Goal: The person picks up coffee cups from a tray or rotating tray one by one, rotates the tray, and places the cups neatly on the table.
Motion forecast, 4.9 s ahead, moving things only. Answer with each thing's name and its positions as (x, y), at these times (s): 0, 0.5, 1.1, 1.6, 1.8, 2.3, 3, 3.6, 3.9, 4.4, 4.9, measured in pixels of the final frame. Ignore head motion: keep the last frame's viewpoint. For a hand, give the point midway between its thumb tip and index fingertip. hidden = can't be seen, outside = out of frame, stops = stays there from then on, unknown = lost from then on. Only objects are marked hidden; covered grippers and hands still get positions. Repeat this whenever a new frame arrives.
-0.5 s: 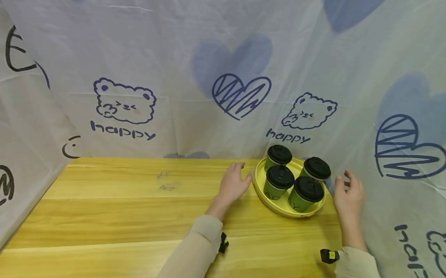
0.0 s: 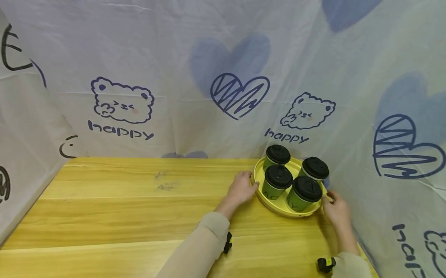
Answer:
round yellow tray: (289, 188) (289, 187) (270, 185) (240, 181) (230, 181) (214, 182) stops
green coffee cup with black lid: (304, 194) (304, 194) (284, 191) (253, 187) (243, 186) (228, 187) stops
green coffee cup with black lid: (313, 172) (313, 172) (294, 168) (263, 163) (251, 162) (236, 161) stops
green coffee cup with black lid: (277, 182) (276, 182) (257, 180) (227, 179) (216, 179) (199, 181) stops
green coffee cup with black lid: (277, 158) (276, 159) (258, 156) (227, 154) (216, 154) (199, 156) (197, 157) stops
left hand: (252, 175) (252, 177) (236, 177) (208, 177) (197, 178) (181, 183) (178, 181) stops
right hand: (319, 190) (316, 193) (298, 189) (270, 183) (260, 181) (245, 181) (243, 181) (248, 169) (250, 165) (241, 169) (230, 179)

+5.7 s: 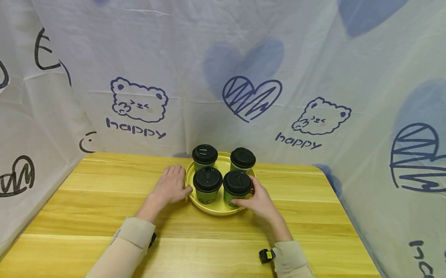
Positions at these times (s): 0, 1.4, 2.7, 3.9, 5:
green coffee cup with black lid: hidden (245, 180) (267, 172) (289, 173) (305, 175)

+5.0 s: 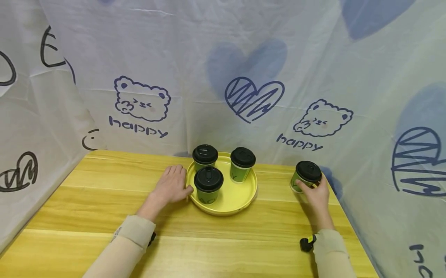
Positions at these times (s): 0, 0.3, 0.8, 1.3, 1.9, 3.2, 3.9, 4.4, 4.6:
left hand: (188, 179) (188, 179) (188, 179) (188, 179) (188, 180) (185, 171) (185, 177) stops
right hand: (301, 174) (301, 173) (307, 172) (302, 164) (273, 169) (253, 182) (252, 186) stops

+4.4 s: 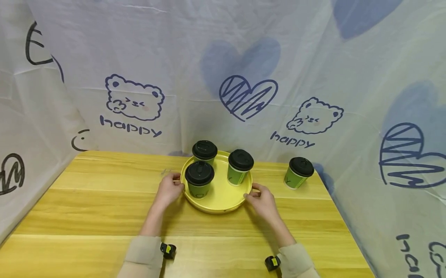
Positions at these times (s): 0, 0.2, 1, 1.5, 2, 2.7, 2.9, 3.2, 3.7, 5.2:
green coffee cup with black lid: (239, 167) (240, 167) (240, 169) (241, 172) (241, 173) (240, 173) (240, 173) (240, 173) (241, 173) (249, 167)
right hand: (246, 186) (248, 184) (249, 177) (249, 181) (248, 183) (256, 166) (251, 164) (246, 166) (241, 170) (248, 166)

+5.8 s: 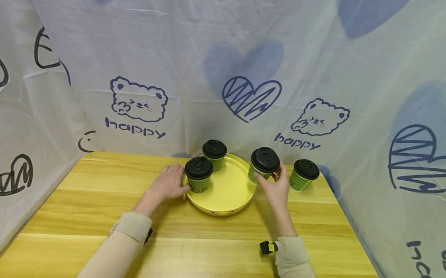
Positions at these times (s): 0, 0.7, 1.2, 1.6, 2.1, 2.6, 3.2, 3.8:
green coffee cup with black lid: (263, 166) (276, 168) (278, 173) stops
right hand: (262, 165) (273, 166) (276, 170) (278, 172) (278, 172) (284, 173) (271, 169) (254, 179)

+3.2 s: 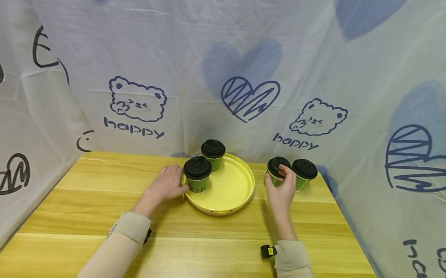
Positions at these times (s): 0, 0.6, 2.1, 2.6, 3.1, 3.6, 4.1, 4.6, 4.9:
green coffee cup with black lid: (197, 175) (197, 175) (197, 171) (198, 168) (198, 167) (199, 165) (200, 163) (203, 160) (204, 160)
green coffee cup with black lid: (213, 155) (213, 155) (218, 154) (219, 155) (222, 155) (225, 156) (227, 157) (231, 157) (232, 157)
right hand: (270, 169) (252, 178) (248, 188) (250, 188) (250, 177) (252, 180) (250, 185) (248, 189) (252, 185)

